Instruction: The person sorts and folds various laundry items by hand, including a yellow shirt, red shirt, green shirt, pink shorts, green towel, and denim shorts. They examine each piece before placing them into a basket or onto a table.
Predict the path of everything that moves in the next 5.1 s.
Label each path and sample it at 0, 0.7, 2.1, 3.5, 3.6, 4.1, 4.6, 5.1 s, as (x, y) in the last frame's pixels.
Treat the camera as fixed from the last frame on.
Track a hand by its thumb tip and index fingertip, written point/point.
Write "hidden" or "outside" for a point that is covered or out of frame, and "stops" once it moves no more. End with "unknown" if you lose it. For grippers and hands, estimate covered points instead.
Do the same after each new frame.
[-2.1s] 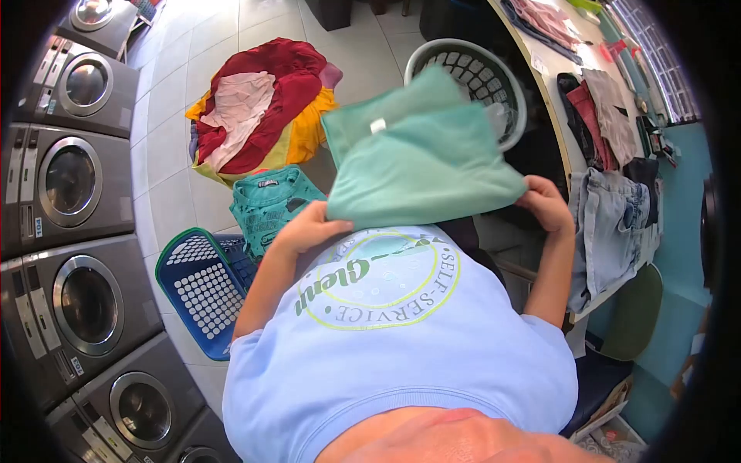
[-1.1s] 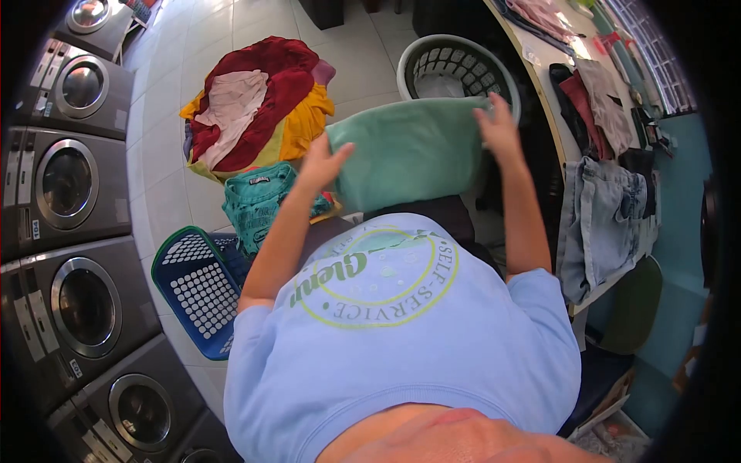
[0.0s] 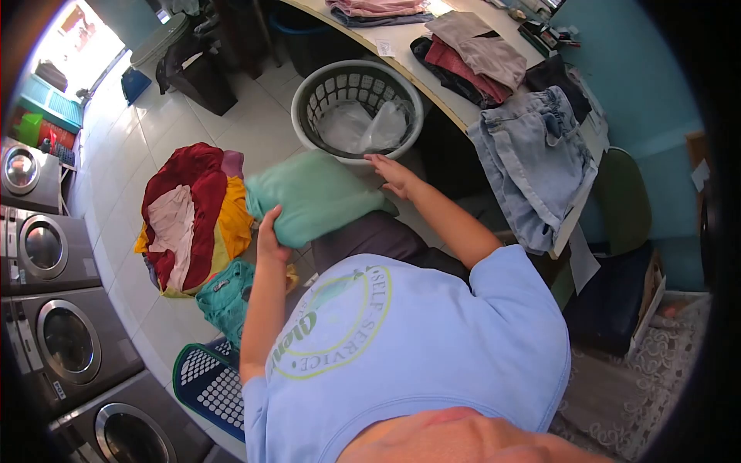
mint green garment: (315, 194) (356, 176) outside outside stops
light pink shorts: (173, 229) (173, 229) (173, 229) (238, 218) (240, 210) (239, 227) (242, 261) (213, 224)
left hand: (281, 205)/(293, 198) (334, 204)/(308, 185) (300, 241)/(305, 240) (258, 230)/(250, 214) (261, 241)/(231, 219) (215, 277)/(206, 269) (199, 258)/(197, 251) (148, 280)/(141, 266)
right hand: (372, 157)/(366, 158) (350, 149)/(326, 159) outside (249, 235)/(245, 212) (232, 226)/(236, 210) (219, 187)/(208, 208) (230, 246)/(215, 239) (176, 179)/(163, 190)

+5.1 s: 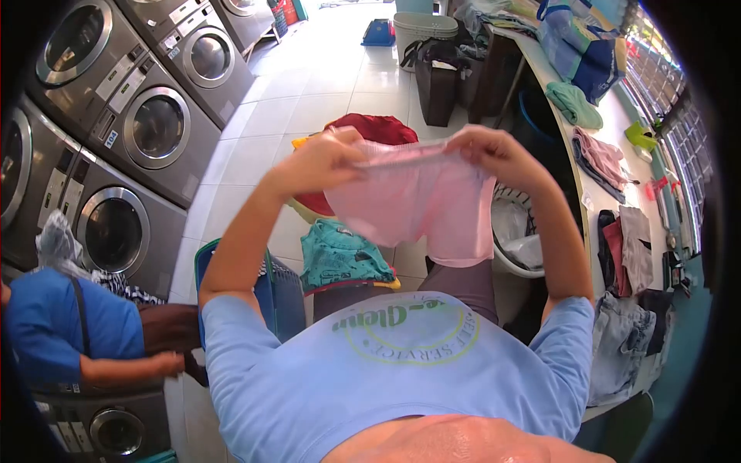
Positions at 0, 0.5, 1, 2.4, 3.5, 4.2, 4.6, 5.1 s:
light pink shorts: (415, 197) (427, 158) (427, 172) (481, 259) (487, 257) (556, 199) (569, 189) (626, 177)
left hand: (360, 178)/(365, 165) (371, 133)/(370, 126) (377, 146)/(375, 146) (440, 289)/(458, 283) (471, 250)/(467, 231) (419, 282)/(424, 265) (418, 284)/(420, 270) (417, 284)/(419, 272)
right hand: (463, 157)/(449, 151) (488, 126)/(492, 123) (481, 146)/(479, 143) (493, 311)/(485, 294) (494, 258)/(478, 255) (566, 200)/(567, 188) (586, 183)/(582, 175) (651, 170)/(643, 157)

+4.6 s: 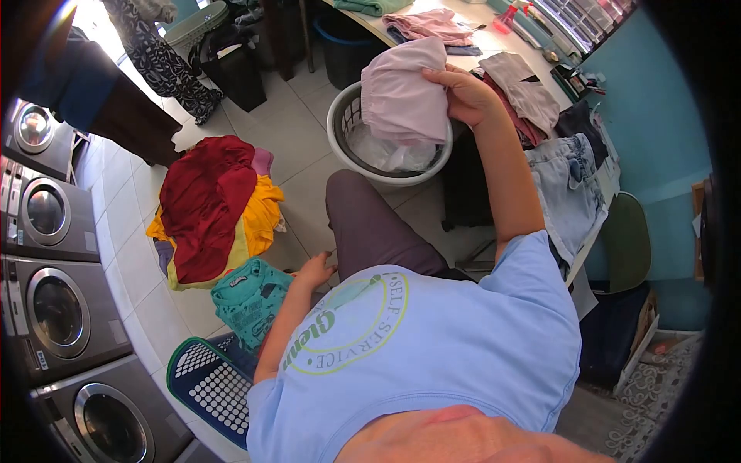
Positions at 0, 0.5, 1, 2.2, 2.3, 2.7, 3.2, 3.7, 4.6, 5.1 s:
light pink shorts: (405, 93) (471, 34) hidden (419, 23) (418, 22) (414, 23) (425, 26) stops
red garment with white stripes: (208, 203) (208, 203) (208, 203) (208, 203) (208, 203) (189, 234) (207, 200) (321, 206) (372, 229) (372, 229)
dark floral garment: hidden hidden hidden hidden hidden hidden (170, 242) (170, 242) (257, 268) (254, 198)
left hand: (335, 267)/(328, 253) (335, 268)/(328, 255) (333, 267)/(325, 257) (281, 234)/(271, 226) (249, 230)/(237, 224) (206, 246)/(196, 242) (256, 225)/(255, 217) (292, 254)/(283, 242) (263, 234)/(254, 221) (225, 214)/(246, 219)
right hand: (424, 68)/(415, 62) (499, 8)/(480, 1) outside (437, 24)/(440, 20) (431, 22)/(436, 19) (426, 21)/(432, 17) (329, 94)/(316, 60) (342, 178)/(338, 179) (276, 245)/(255, 223) (256, 149)/(242, 149)

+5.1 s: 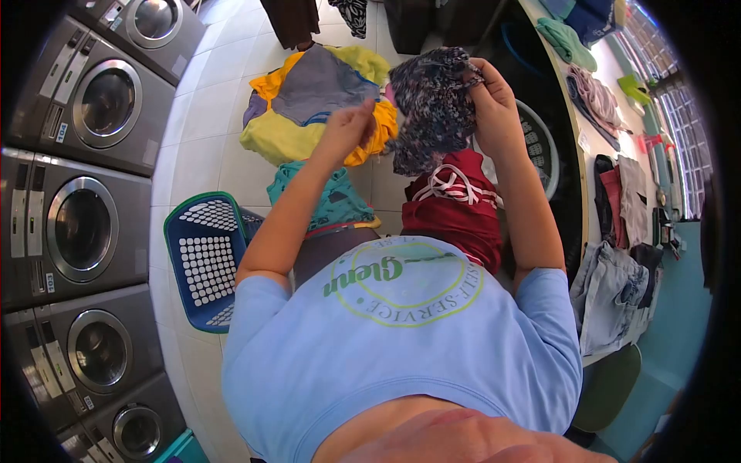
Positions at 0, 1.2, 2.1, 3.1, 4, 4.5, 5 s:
dark floral garment: (433, 108) (453, 144) (428, 121) (479, 151) (599, 116) (585, 64) (575, 37)
left hand: (378, 104)/(383, 123) (417, 162)/(421, 135) (341, 79)/(341, 71) (350, 163)/(343, 141) (348, 182)/(337, 168) unknown
right hand: (461, 76)/(450, 66) (474, 93)/(467, 80) (529, 98)/(534, 101) (469, 108)/(457, 114) (643, 55)/(631, 56) unknown

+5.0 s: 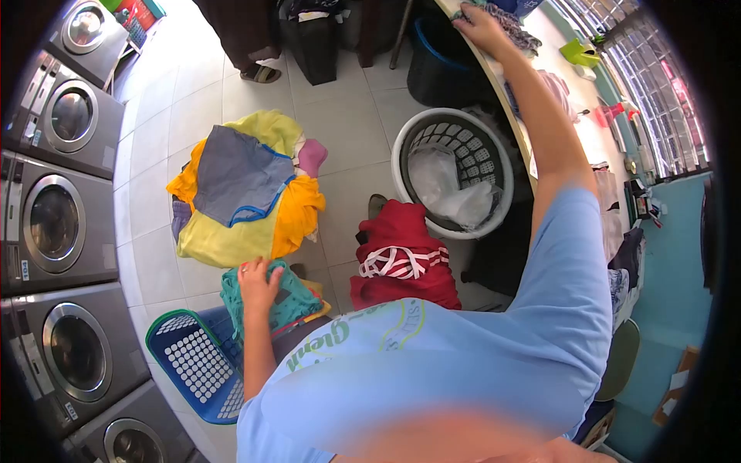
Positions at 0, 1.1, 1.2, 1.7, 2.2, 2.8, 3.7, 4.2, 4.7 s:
dark floral garment: (507, 28) (520, 52) stops
clothes stack with teal printed shirt: (276, 299) (279, 280) (290, 269) (438, 56) (484, 22) stops
grey shirt with blue trim: (240, 176) (240, 176) (240, 176) (240, 176) (240, 176) (238, 173) (349, 260) (280, 282) (319, 287)
left hand: (277, 270)/(265, 261) (278, 291)/(269, 269) (281, 293)/(271, 270) (284, 298)/(270, 282) (301, 251)/(290, 237) (264, 211)/(260, 207) (311, 305)/(312, 301) (242, 296)/(262, 269) (307, 308)/(292, 291)
right hand: (457, 22)/(454, 18) (308, 285)/(284, 311) (320, 268)/(296, 279) (505, 31)/(478, 24) (533, 53)/(528, 52) (415, 266)/(404, 253) (347, 237)/(343, 220) (302, 321)/(304, 279) (329, 280)/(319, 289)

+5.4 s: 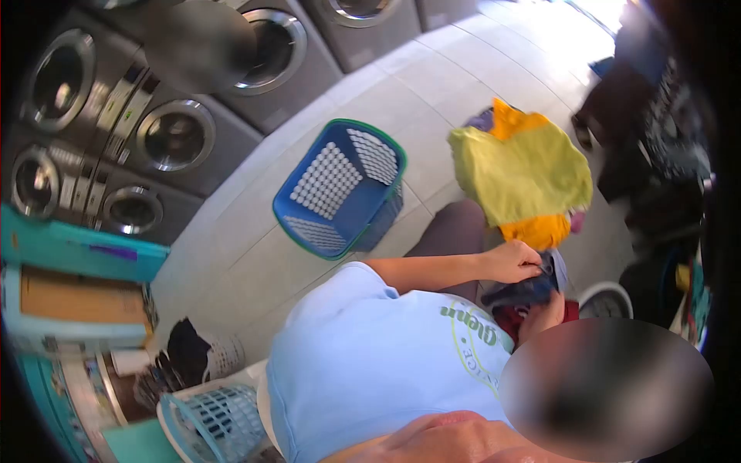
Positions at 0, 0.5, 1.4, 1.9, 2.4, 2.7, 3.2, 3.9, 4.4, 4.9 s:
grey shirt with blue trim: (527, 287) (509, 297) (533, 299) (575, 272) (594, 239) (604, 228) (583, 241) (632, 235) (568, 319) (610, 302)
left hand: (533, 270)/(539, 268) (536, 284)/(540, 283) (540, 284)/(539, 292) (572, 228)/(578, 227) (570, 141)/(584, 139) (578, 157)/(597, 180) (562, 126)/(578, 146) (504, 165)/(508, 158) (588, 304)/(611, 283) (559, 300)/(571, 295)
right hand: (555, 291)/(552, 282) (518, 291)/(527, 279) (603, 298)/(593, 283) (632, 314)/(635, 305) (647, 316)/(655, 301) (673, 297)/(681, 285) (663, 294)/(660, 286) (621, 321)/(621, 312) (622, 306)/(627, 303) (679, 318)/(678, 312)

